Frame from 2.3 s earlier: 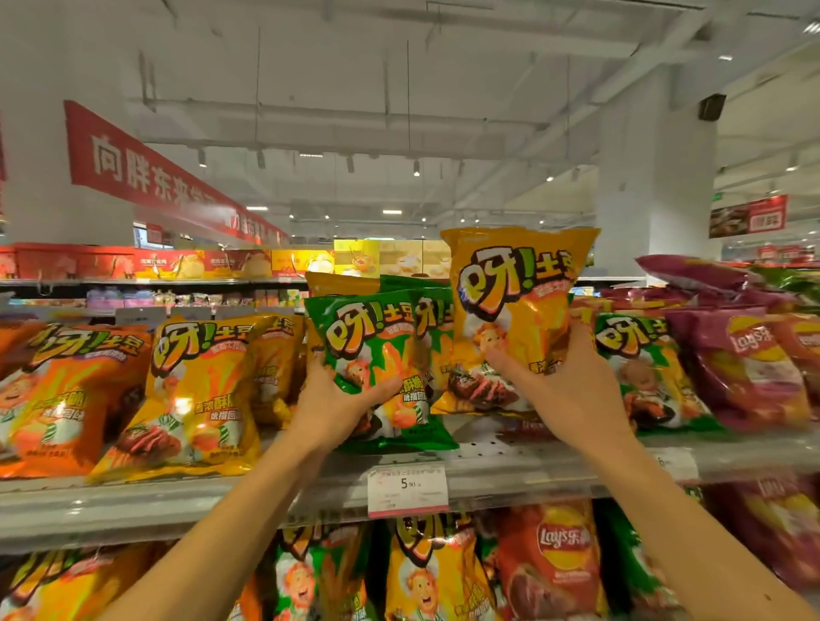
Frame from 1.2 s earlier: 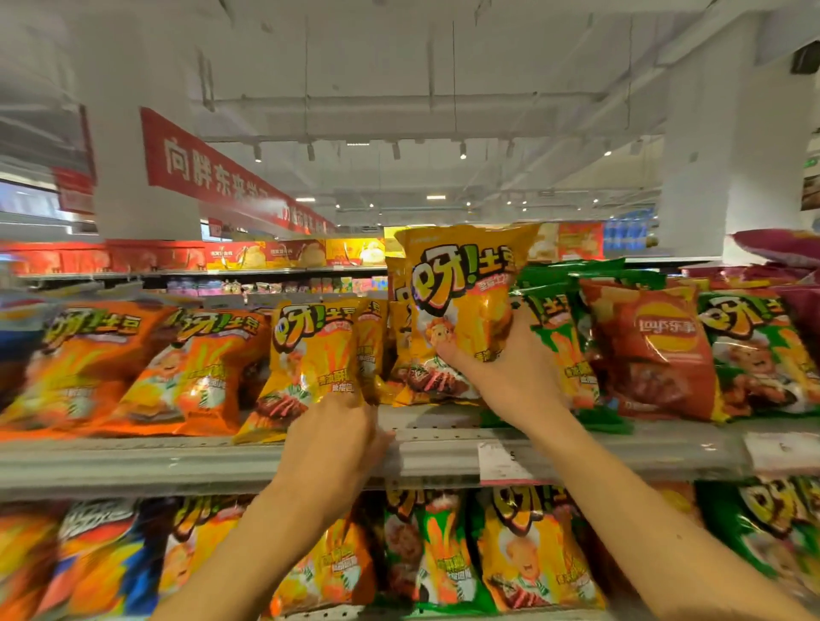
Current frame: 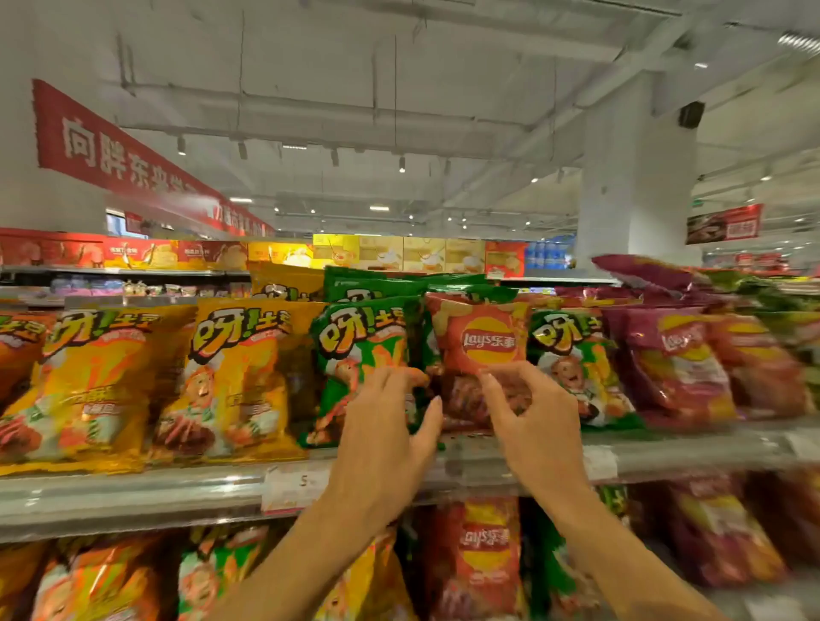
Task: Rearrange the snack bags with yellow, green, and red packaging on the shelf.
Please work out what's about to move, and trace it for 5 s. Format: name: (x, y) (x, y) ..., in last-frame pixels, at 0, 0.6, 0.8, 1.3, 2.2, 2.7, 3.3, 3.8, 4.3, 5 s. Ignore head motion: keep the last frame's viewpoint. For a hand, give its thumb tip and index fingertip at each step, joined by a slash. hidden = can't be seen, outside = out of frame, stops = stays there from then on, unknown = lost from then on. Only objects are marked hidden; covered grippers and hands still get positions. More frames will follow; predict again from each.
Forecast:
red Lay's chips bag: (478, 356) (495, 361) (486, 360) (522, 347) (550, 358) (564, 363) stops
green potato sticks bag: (579, 368) (570, 365) (563, 359) (675, 332) (584, 328) (472, 361) (473, 369) stops
pink Lay's chips bag: (674, 368) (674, 368) (674, 368) (674, 368) (674, 368) (674, 368) (674, 368) (685, 365) (711, 353) (714, 363)
red Lay's chips bag: (758, 366) (758, 366) (758, 366) (758, 366) (758, 366) (758, 366) (758, 366) (749, 366) outside outside
left hand: (440, 397)/(428, 378) (525, 376)/(463, 357) (517, 374)/(453, 353) (561, 369)/(495, 339) (500, 411)/(473, 439) (483, 430)/(463, 429) (648, 405)/(639, 403) (758, 376)/(620, 355) (757, 370)/(680, 347) (741, 372)/(718, 394)
right hand: (482, 374)/(481, 373) (558, 387)/(580, 382) (556, 383)/(573, 364) (658, 363)/(686, 342) (569, 362)/(597, 332) (456, 388)/(485, 364) (657, 362)/(647, 359) (758, 377)/(761, 359) outside outside

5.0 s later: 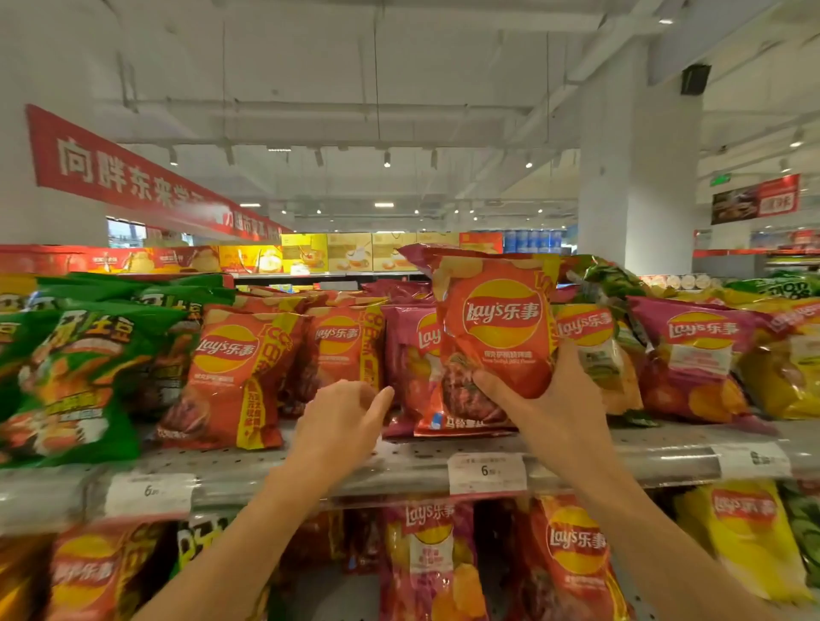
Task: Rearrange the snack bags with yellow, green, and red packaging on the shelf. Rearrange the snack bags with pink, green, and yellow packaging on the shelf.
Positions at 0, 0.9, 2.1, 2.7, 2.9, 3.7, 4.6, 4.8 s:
red Lay's chips bag: (495, 343) (338, 366) (304, 377) stops
green cucumber Lay's bag: (600, 360) (600, 360) (576, 365) (593, 346) (635, 347) hidden (684, 357) (684, 357)
pink Lay's chips bag: (694, 361) (694, 361) (674, 359) (734, 326) (810, 331) (710, 316) (556, 361) (555, 364)
left hand: (394, 383)/(382, 409) (311, 443)/(288, 440) (648, 381)/(559, 363) (664, 366)/(555, 354) (699, 364)/(588, 347) (612, 395)/(572, 427) (585, 431)/(564, 436) (645, 404)/(626, 415)
right hand: (472, 374)/(529, 332) (296, 401)/(380, 367) (685, 367)/(695, 362) (743, 355)/(782, 317) (809, 359)/outside (717, 341)/(734, 296) (568, 391)/(569, 367) (633, 372)/(625, 348)

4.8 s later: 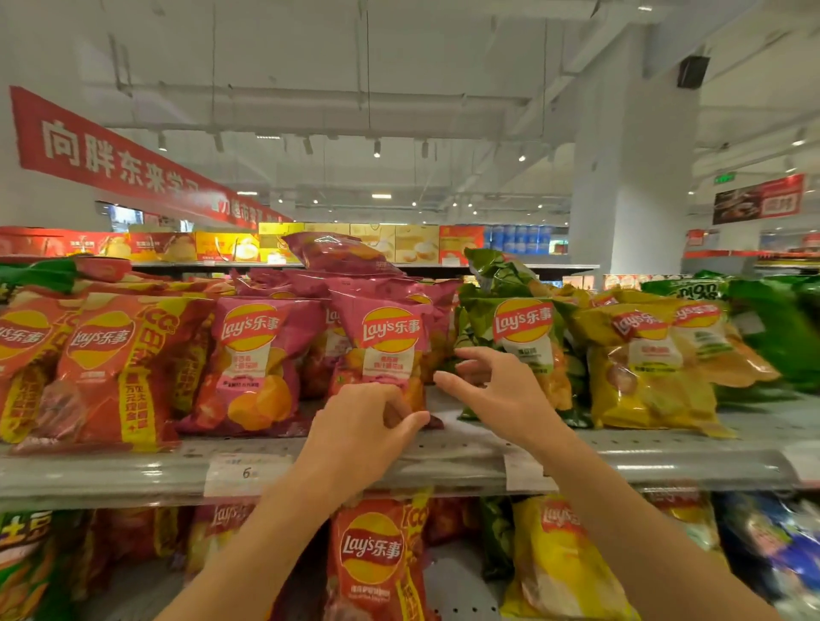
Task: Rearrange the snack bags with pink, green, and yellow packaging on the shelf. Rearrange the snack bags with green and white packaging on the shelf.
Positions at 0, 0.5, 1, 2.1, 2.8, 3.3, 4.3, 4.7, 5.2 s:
yellow Lay's chips bag: (648, 368) (648, 368) (661, 367) (720, 349) (737, 351) (737, 351) hidden hidden hidden
green cucumber Lay's bag: (717, 350) (717, 350) (697, 346) outside (607, 350) (613, 357) hidden hidden hidden
left hand: (429, 408)/(413, 419) (680, 376)/(595, 324) (678, 376)/(590, 360) (707, 354)/(647, 351) (678, 435)/(646, 440) (678, 436)/(652, 438) outside outside outside
right hand: (432, 373)/(451, 347) (739, 355)/(739, 353) (688, 362)/(702, 361) outside (616, 371)/(618, 353) (626, 385)/(619, 375) outside outside outside

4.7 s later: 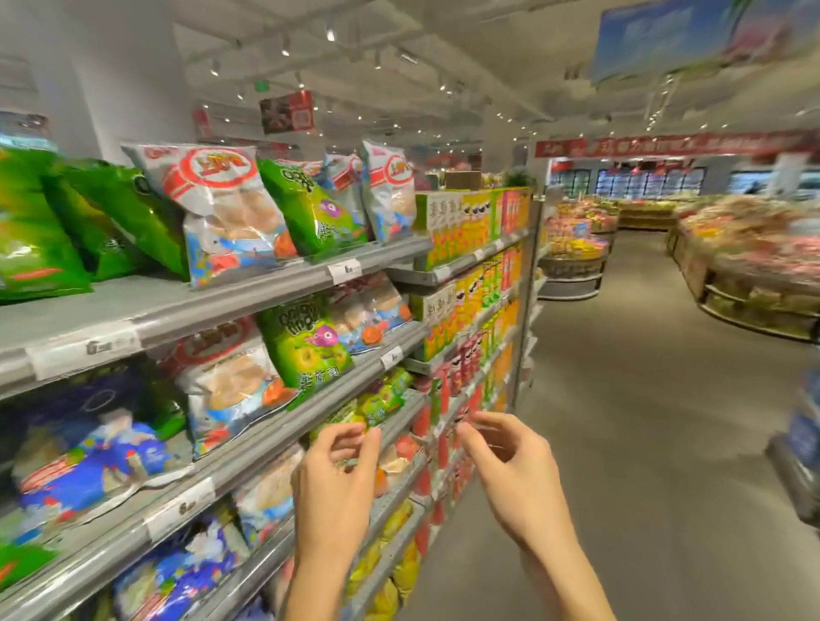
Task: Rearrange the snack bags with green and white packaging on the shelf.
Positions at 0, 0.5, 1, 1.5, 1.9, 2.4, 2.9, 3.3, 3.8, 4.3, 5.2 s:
white shrimp flakes bag: (218, 211) (218, 211) (218, 211) (228, 217) (233, 215) (253, 185) (305, 209) (299, 210) (313, 208) stops
green onion rings bag: (314, 209) (314, 209) (314, 209) (314, 214) (315, 214) (362, 175) (398, 193) (381, 187) (255, 184) (230, 215) (233, 213)
left hand: (375, 431)/(369, 432) (396, 290)/(392, 291) (262, 205)/(254, 201) (257, 219)/(200, 215) (267, 220)/(236, 239) (292, 198)/(251, 193) (334, 211)/(315, 213) (325, 216)/(294, 237) (256, 276)/(226, 283) (250, 271)/(230, 275) (268, 387)/(251, 392)
right hand: (456, 425)/(462, 419) (437, 296)/(440, 294) (346, 220)/(350, 217) (328, 206)/(324, 208) (331, 215)/(316, 221) (369, 188)/(365, 186) (409, 200)/(407, 191) (389, 198)/(384, 196) (269, 194)/(271, 193) (244, 221)/(243, 229) (352, 338)/(352, 332)

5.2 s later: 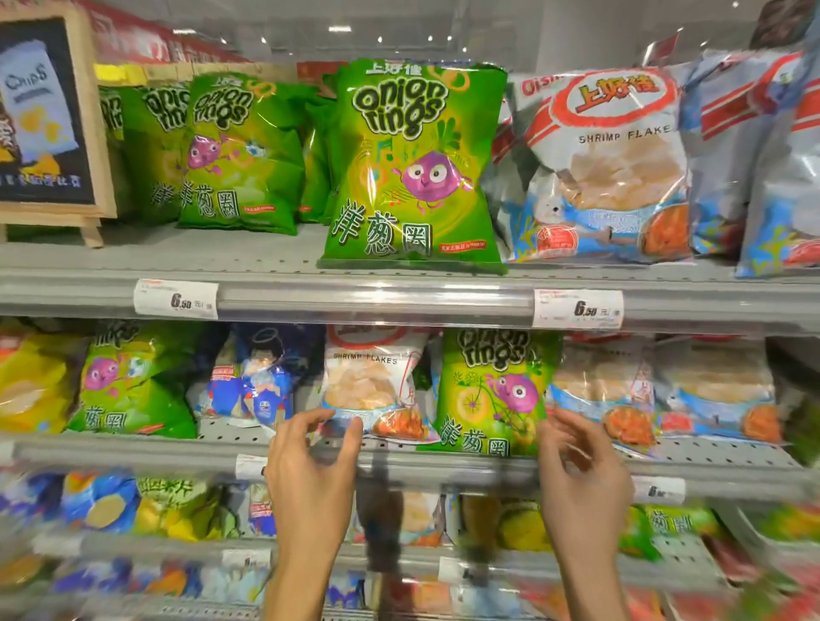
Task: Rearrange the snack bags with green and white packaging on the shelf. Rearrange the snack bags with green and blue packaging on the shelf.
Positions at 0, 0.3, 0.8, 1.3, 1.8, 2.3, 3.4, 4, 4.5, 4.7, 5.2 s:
white shrimp flakes bag: (373, 384) (373, 384) (375, 385) (373, 382) (464, 382) (500, 386) (514, 394) stops
green onion rings bag: (493, 391) (493, 391) (492, 394) (521, 392) (676, 444) (659, 450) (380, 394) (358, 386) stops
left hand: (356, 423)/(335, 416) (368, 428)/(323, 403) (383, 401)/(343, 371) (383, 399)/(352, 376) (490, 396)/(433, 383) (524, 410)/(461, 388) (285, 453)/(291, 457) (294, 472)/(290, 460) (284, 458)/(287, 458) (277, 456)/(278, 458) (91, 410)/(95, 394)
right hand: (542, 426)/(549, 415) (501, 425)/(546, 401) (474, 411)/(511, 389) (500, 403)/(539, 386) (627, 477)/(669, 450) (632, 497)/(663, 461) (354, 420)/(397, 392) (344, 402)/(382, 384) (351, 411)/(393, 394) (367, 414)/(416, 392) (242, 391)/(287, 372)

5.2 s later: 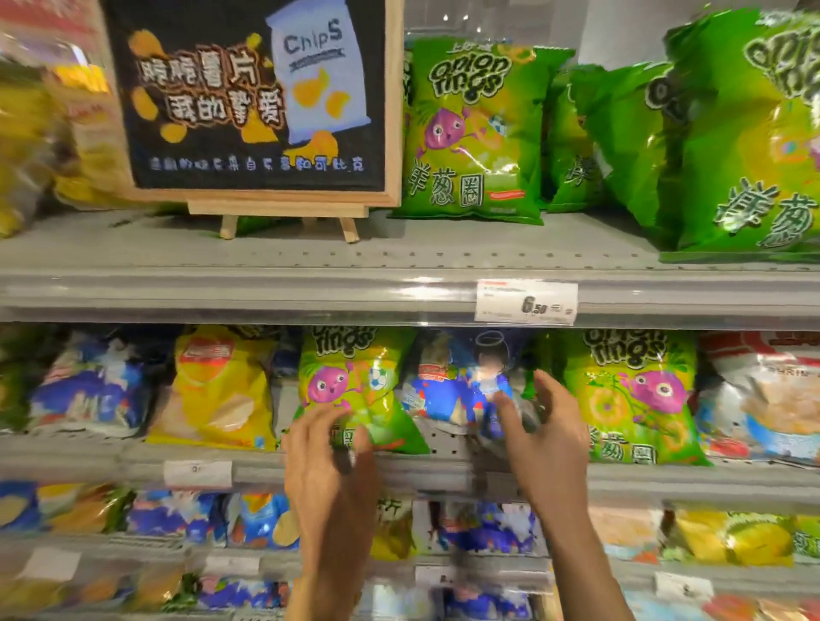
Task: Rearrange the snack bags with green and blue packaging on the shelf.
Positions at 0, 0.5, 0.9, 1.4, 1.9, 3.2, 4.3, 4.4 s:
green onion rings bag: (359, 387) (363, 391) (358, 391) (351, 389) (423, 385) hidden (475, 390) (475, 390)
blue Lonely God snack bag: (464, 382) (461, 382) (456, 381) (478, 390) (640, 423) (465, 429) (332, 385) (331, 385)
left hand: (361, 428)/(348, 409) (356, 398)/(330, 380) (355, 397)/(353, 381) (342, 400)/(325, 377) (427, 399)/(401, 366) (358, 422)/(349, 402) (199, 457)/(167, 454) (197, 459)/(166, 454)
right hand: (497, 401)/(534, 379) (441, 364)/(476, 383) (438, 376)/(481, 381) (461, 393)/(505, 374) (604, 460)/(635, 437) (439, 483)/(467, 441) (307, 405)/(347, 370) (305, 403)/(345, 367)

